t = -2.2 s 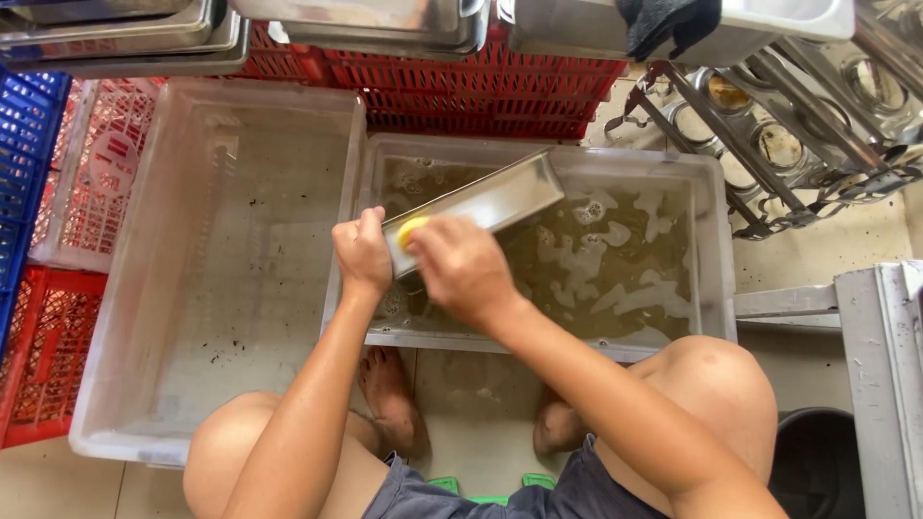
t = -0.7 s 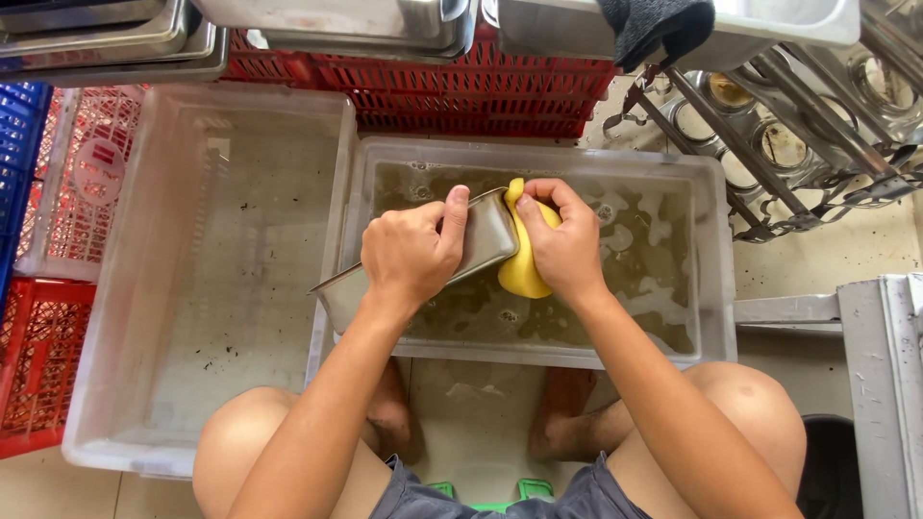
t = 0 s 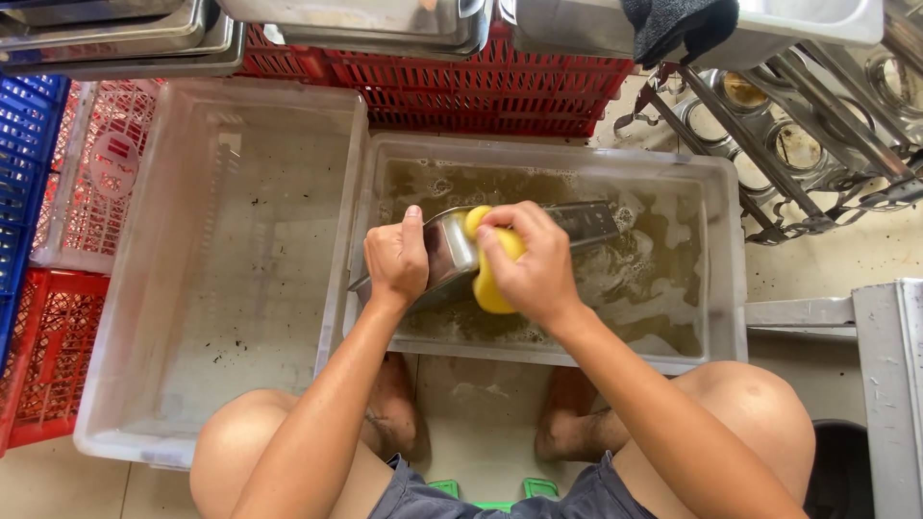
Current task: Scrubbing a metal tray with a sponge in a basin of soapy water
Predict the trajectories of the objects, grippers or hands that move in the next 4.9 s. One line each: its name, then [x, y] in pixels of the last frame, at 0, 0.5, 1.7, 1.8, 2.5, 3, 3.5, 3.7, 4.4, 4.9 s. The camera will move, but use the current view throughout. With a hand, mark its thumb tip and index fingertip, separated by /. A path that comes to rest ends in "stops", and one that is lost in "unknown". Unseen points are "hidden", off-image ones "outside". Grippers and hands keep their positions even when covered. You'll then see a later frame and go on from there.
stainless steel tray: [469, 257] [478, 261] [477, 257] [473, 263] [505, 264] [518, 258] [552, 251] [544, 272] [579, 246] [524, 247]
yellow sponge: [493, 262] [472, 281] [571, 261] [569, 266] [614, 258] [654, 248] [710, 245] [675, 276] [513, 271] [513, 239]
left hand: [414, 212]/[413, 264] [401, 219]/[406, 262] [429, 216]/[411, 249] [471, 220]/[452, 236] [520, 236]/[487, 255] [521, 247]/[477, 258] [495, 246]/[455, 273] [532, 259]/[502, 287] [490, 217]/[478, 274] [428, 224]/[438, 275]
right hand: [484, 229]/[484, 228] [461, 244]/[461, 243] [586, 225]/[584, 224] [582, 228]/[583, 227] [635, 220]/[634, 217] [674, 200]/[674, 201] [723, 171]/[715, 173] [693, 191]/[691, 197] [507, 259]/[513, 255] [519, 261]/[509, 251]

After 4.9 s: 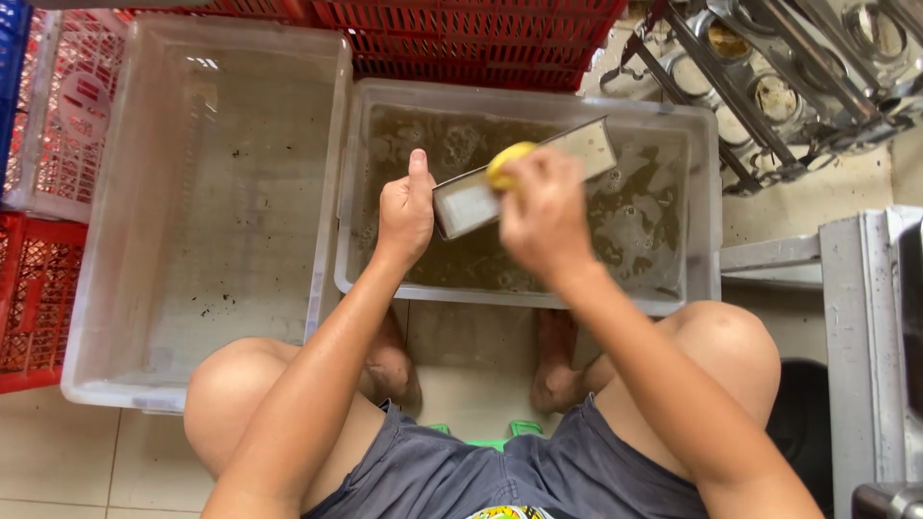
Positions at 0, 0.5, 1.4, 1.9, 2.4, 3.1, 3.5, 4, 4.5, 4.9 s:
stainless steel tray: [516, 180] [492, 180] [494, 161] [493, 174] [496, 165] [490, 167] [482, 158] [456, 193] [494, 180] [494, 195]
yellow sponge: [506, 167] [514, 170] [495, 184] [504, 188] [468, 185] [499, 157] [560, 154] [552, 178] [540, 198] [530, 210]
left hand: [422, 157]/[431, 211] [407, 162]/[409, 216] [412, 149]/[408, 199] [413, 152]/[405, 203] [419, 147]/[404, 188] [416, 144]/[402, 184] [437, 117]/[424, 159] [534, 133]/[501, 157] [474, 142]/[471, 187] [455, 153]/[452, 198]
right hand: [512, 191]/[503, 179] [527, 154]/[515, 151] [493, 150]/[492, 152] [499, 153]/[499, 148] [470, 174]/[459, 163] [506, 154]/[494, 142] [578, 108]/[590, 104] [570, 130]/[566, 127] [539, 153]/[539, 143] [539, 167]/[541, 161]

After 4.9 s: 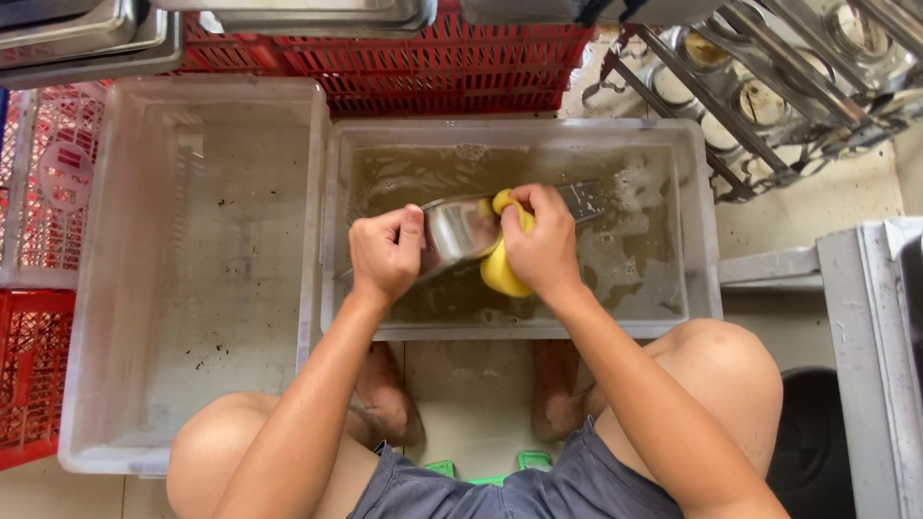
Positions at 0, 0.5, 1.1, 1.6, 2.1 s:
stainless steel tray: [464, 242] [474, 249] [477, 243] [484, 231] [482, 228]
yellow sponge: [505, 252] [442, 288] [459, 267] [437, 249] [438, 270]
left hand: [417, 207]/[421, 250] [388, 189]/[418, 241] [374, 189]/[387, 239] [363, 189]/[388, 235] [368, 190]/[379, 238]
right hand: [510, 208]/[513, 201] [426, 258]/[422, 247] [461, 232]/[453, 222] [440, 241]/[431, 230] [432, 244]/[424, 234]

